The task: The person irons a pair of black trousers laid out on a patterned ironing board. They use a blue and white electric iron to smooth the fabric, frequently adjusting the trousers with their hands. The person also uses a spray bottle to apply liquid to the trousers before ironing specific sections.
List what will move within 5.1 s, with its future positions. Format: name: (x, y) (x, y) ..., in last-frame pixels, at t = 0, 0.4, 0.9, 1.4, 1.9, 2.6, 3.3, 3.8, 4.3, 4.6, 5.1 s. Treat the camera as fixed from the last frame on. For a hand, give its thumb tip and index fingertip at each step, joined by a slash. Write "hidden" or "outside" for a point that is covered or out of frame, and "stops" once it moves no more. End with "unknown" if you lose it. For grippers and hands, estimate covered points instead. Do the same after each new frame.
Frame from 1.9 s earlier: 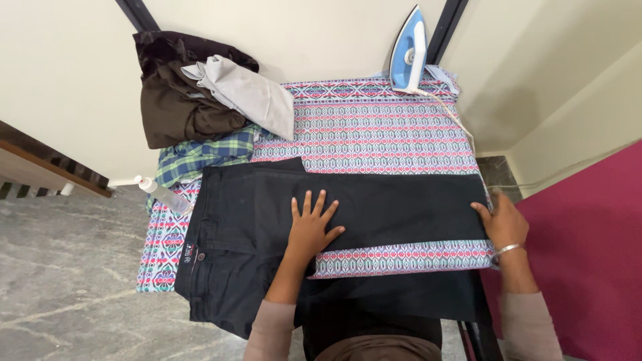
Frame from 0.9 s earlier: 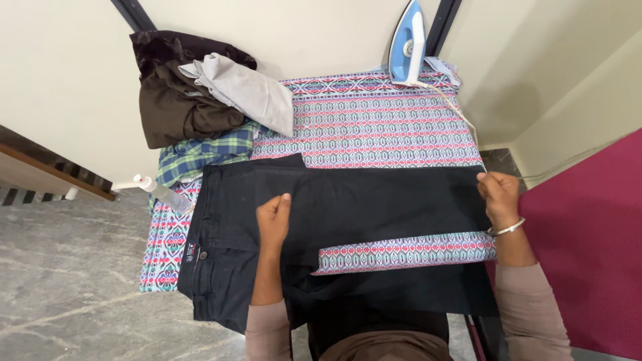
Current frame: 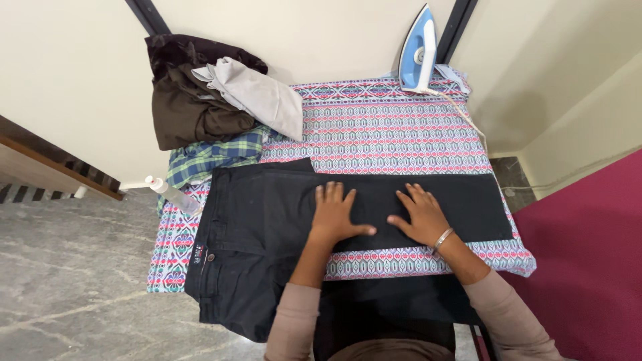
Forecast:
left hand: (371, 233)/(351, 190) (375, 222)/(355, 183) (373, 203)/(373, 182) (312, 196)/(297, 174) (322, 191)/(313, 170) (329, 197)/(312, 174) (358, 208)/(344, 181) (260, 201)/(247, 184) (355, 200)/(354, 180) (333, 210)/(319, 185) (355, 195)/(346, 176)
right hand: (389, 222)/(397, 192) (384, 215)/(396, 178) (378, 206)/(376, 183) (398, 201)/(412, 168) (425, 185)/(439, 163) (443, 190)/(468, 164) (366, 214)/(378, 179) (418, 195)/(440, 164) (356, 213)/(362, 183) (388, 208)/(400, 176) (384, 200)/(389, 176)

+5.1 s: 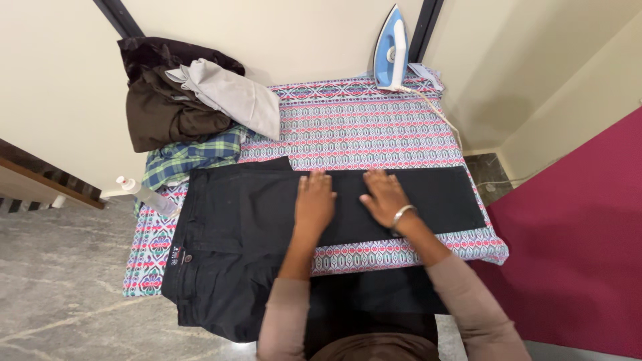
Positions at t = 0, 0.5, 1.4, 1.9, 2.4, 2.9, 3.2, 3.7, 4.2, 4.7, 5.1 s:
clear spray bottle with white nozzle: (148, 197) (148, 197) (148, 197) (148, 197) (148, 197) (148, 197) (148, 197) (149, 195) (158, 188) (392, 219) (407, 220)
left hand: (334, 193)/(325, 175) (312, 198)/(292, 175) (343, 219)/(327, 196) (323, 225)/(298, 203) (351, 192)/(337, 168) (299, 197)/(280, 175) (257, 202)/(240, 182) (175, 200)/(134, 203) (188, 191)/(170, 187) (388, 241)/(383, 216) (314, 210)/(306, 190)
right hand: (363, 197)/(368, 174) (385, 195)/(395, 167) (368, 225)/(377, 193) (425, 204)/(449, 181) (376, 196)/(389, 166) (423, 188)/(447, 161) (451, 179)/(479, 160) (477, 175)/(498, 163) (474, 175)/(491, 162) (399, 219)/(396, 193) (403, 217)/(417, 182)

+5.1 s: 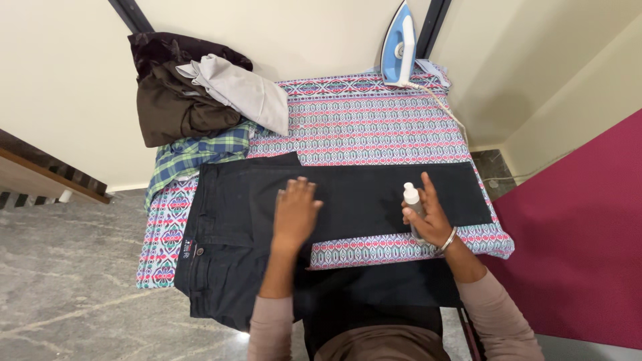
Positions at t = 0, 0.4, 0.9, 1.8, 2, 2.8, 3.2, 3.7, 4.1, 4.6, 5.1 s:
clear spray bottle with white nozzle: (415, 213) (414, 223) (403, 218) (387, 174) (428, 172) (520, 212) (488, 235) (458, 192) (418, 177) (401, 235) (539, 234)
left hand: (320, 204)/(312, 184) (284, 206)/(272, 187) stops
right hand: (409, 211)/(423, 176) (404, 218)/(407, 186) (383, 215)/(364, 202) (368, 168)/(345, 154) (409, 167)/(388, 152) (497, 203)/(489, 182) (468, 227)/(445, 207) (440, 185)/(417, 168) (398, 168)/(380, 151) (387, 236)/(360, 226) (507, 221)/(499, 197)

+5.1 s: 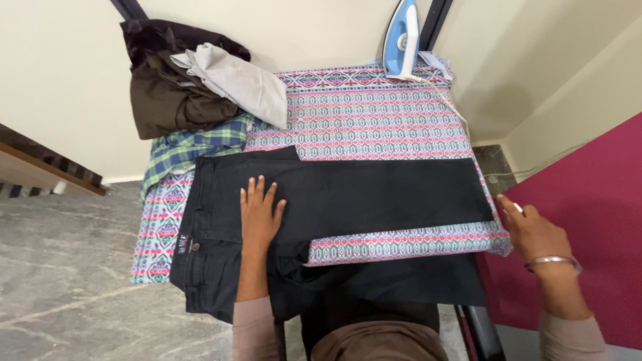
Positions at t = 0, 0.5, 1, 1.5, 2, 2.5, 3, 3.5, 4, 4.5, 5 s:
clear spray bottle with white nozzle: (542, 234) (366, 228) (215, 186) (156, 183) (160, 180) stops
left hand: (284, 201)/(274, 183) (365, 247)/(362, 216) (237, 197)/(220, 187) (180, 185)/(158, 186) (186, 185)/(163, 185) (187, 185)/(153, 181) (169, 189)/(124, 186) (129, 205)/(84, 207) (255, 182)/(227, 166) (370, 195)/(360, 167) (367, 193)/(360, 172)
right hand: (510, 220)/(502, 196) (372, 229)/(379, 182) (364, 208)/(361, 195) (362, 216)/(363, 210) (361, 217)/(362, 209) (359, 217)/(361, 206) (329, 221)/(331, 195) (288, 236)/(279, 194) (365, 206)/(364, 176) (424, 179)/(431, 159) (433, 181)/(443, 164)

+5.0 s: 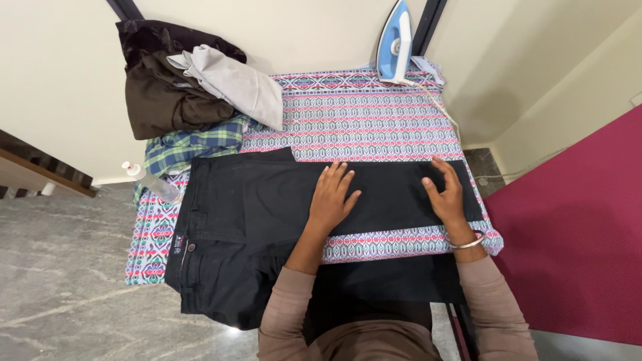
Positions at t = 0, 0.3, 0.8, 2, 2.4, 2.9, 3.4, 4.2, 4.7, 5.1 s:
blue and white electric iron: (395, 45) (395, 45) (395, 45) (395, 45) (395, 45) (391, 33) (389, 40) (416, 134) (360, 207) (327, 189)
left hand: (359, 192)/(352, 171) (353, 188)/(344, 170) (351, 186)/(343, 168) (355, 188)/(348, 167) (357, 188)/(350, 168) (355, 187)/(349, 169) (354, 183)/(347, 165) (297, 167)/(295, 154) (284, 196)/(280, 179) (288, 197)/(282, 178)
right hand: (424, 179)/(433, 162) (427, 178)/(436, 162) (425, 177)/(434, 160) (405, 118)/(416, 103) (398, 71)/(410, 58) (391, 46)/(401, 41) (391, 51)/(395, 48) (420, 139)/(430, 126) (346, 198)/(346, 182) (310, 166)/(310, 156)

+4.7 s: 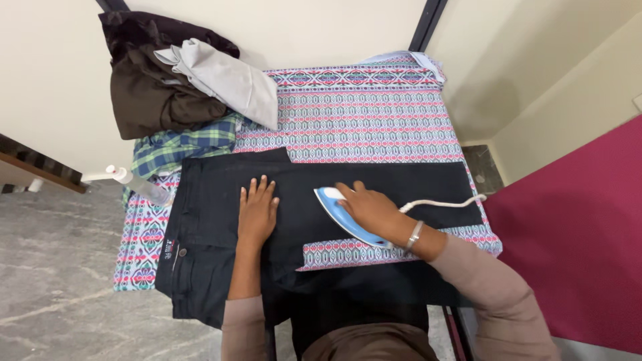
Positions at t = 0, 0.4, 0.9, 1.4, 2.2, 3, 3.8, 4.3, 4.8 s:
blue and white electric iron: (353, 216) (320, 194) (320, 216) (314, 210) (318, 223) (332, 214) (336, 196) (352, 205) (361, 210)
right hand: (339, 204)/(340, 187) (303, 169)/(303, 159) (305, 191)/(304, 177) (301, 182)/(301, 174) (303, 196)/(303, 184) (319, 188)/(319, 177) (323, 169)/(324, 159) (342, 179)/(342, 168) (350, 182)/(351, 170)

